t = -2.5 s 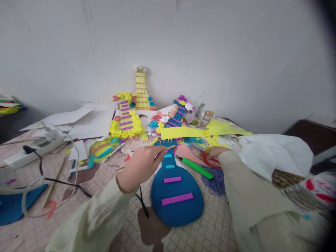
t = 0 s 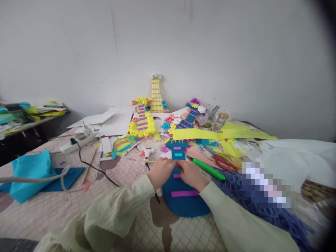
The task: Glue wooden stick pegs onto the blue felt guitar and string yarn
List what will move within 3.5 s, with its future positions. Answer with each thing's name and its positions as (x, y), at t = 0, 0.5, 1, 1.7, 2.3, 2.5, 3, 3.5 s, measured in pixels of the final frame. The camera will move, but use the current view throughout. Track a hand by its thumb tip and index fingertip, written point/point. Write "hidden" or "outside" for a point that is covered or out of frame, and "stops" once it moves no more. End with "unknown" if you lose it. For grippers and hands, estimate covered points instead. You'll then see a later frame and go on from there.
long wooden stick: (159, 162) (162, 159) (163, 161) (163, 163) (160, 166) (161, 166) (173, 181) (209, 149)
short wooden peg: hidden hidden hidden hidden (198, 165) (200, 172) (204, 189) hidden
left hand: (171, 167)/(173, 168) (175, 165)/(175, 165) (177, 166)/(177, 167) (175, 168)/(175, 170) (174, 165)/(178, 167) (172, 165)/(177, 165) (175, 161)/(177, 159) (173, 168)/(172, 159)
right hand: (179, 166)/(173, 166) (183, 164)/(178, 167) (185, 166)/(180, 170) (182, 166)/(177, 169) (198, 167)/(195, 162) (209, 170)/(206, 170) (203, 180)/(203, 189) (213, 153)/(212, 152)

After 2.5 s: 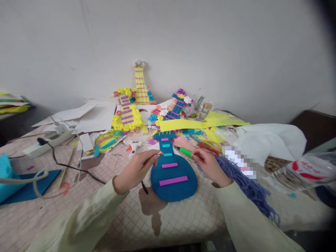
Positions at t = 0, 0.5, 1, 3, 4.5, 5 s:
long wooden stick: (147, 159) (159, 172) (194, 138) (197, 141) stops
short wooden peg: (185, 160) (189, 175) hidden hidden (183, 168) (173, 163)
left hand: (157, 157)/(162, 156) (160, 152)/(162, 150) (159, 159)/(158, 150) unknown
right hand: (193, 157)/(191, 158) (188, 167)/(188, 175) (197, 141)/(196, 140) unknown

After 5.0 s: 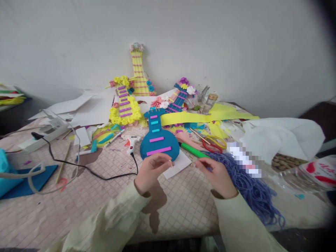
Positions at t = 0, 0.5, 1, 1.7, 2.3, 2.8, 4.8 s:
short wooden peg: (173, 164) (156, 158) (155, 154) (170, 172) (184, 184) stops
left hand: (171, 162)/(170, 161) (157, 161)/(159, 161) (154, 158)/(157, 156) (169, 177)/(168, 171) (148, 214)/(159, 206) (151, 220)/(162, 210) (151, 165)/(150, 167)
right hand: (197, 163)/(195, 164) (195, 146)/(193, 148) (180, 152)/(179, 145) (173, 170)/(171, 173) (208, 140)/(209, 148) (208, 145)/(212, 140) (226, 127)/(217, 136)

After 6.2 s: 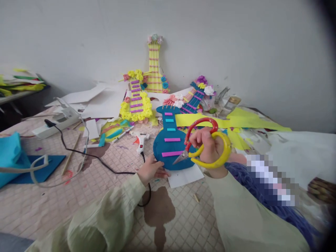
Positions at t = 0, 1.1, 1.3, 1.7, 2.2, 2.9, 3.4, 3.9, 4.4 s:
red and yellow scissors: (201, 145) (193, 147) (193, 147) (192, 149) (192, 149) (190, 151) (186, 152) (189, 154) (187, 158)
right hand: (204, 130)/(200, 144) (194, 135)/(189, 147) (194, 136)/(190, 148) (192, 140)/(187, 149) (191, 141)/(186, 149) (187, 143)/(183, 151) (180, 146)/(180, 154) (181, 149)/(181, 157) (177, 156)/(177, 162)

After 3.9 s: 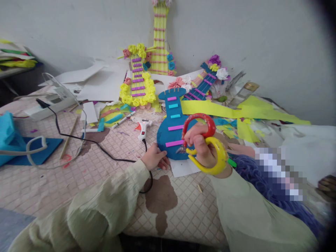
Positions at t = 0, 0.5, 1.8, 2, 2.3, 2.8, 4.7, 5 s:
red and yellow scissors: (201, 143) (200, 148) (210, 138) (206, 138) (205, 139) (203, 140) hidden (240, 145)
left hand: (167, 152)/(164, 148) (171, 151)/(164, 146) (172, 154)/(166, 145) (171, 154)/(166, 146) (171, 154)/(166, 147) (169, 154)/(166, 147) (170, 149)/(163, 138) (170, 148)/(163, 136)
right hand: (193, 137)/(191, 146) (187, 146)/(187, 152) (205, 134)/(218, 154) (201, 136)/(212, 152) (201, 137)/(209, 148) (198, 137)/(208, 154) unknown

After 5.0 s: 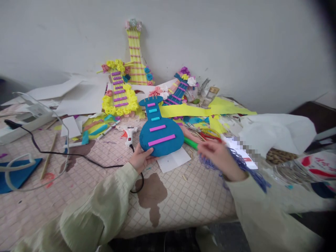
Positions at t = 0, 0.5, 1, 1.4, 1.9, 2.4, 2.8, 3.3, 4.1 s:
blue felt guitar: (159, 130) (160, 130) (158, 129) (156, 123) (145, 114) (147, 117) (148, 120) (151, 119) (150, 117)
short wooden peg: (184, 176) (178, 158) (171, 139) (179, 148) (188, 158) (196, 167) (196, 167) hidden hidden
short wooden peg: hidden hidden hidden hidden hidden hidden (187, 129) (158, 144) (158, 147)
green utility knife: (193, 144) (193, 144) (193, 144) (193, 144) (193, 144) (194, 136) (191, 137) stops
left hand: (155, 148)/(149, 139) (155, 149)/(148, 139) (156, 147)/(148, 140) (152, 144)/(144, 134) (145, 139)/(135, 128) (146, 140)/(136, 129) (150, 142)/(139, 132) (153, 145)/(141, 136) (154, 148)/(143, 141)
right hand: (199, 147)/(198, 148) (187, 167)/(184, 168) (174, 137)/(173, 136) (197, 159)/(197, 160) (189, 155)/(184, 155) (191, 142)/(187, 140) (187, 133)/(185, 132) (164, 145)/(158, 145) (163, 148)/(157, 148)

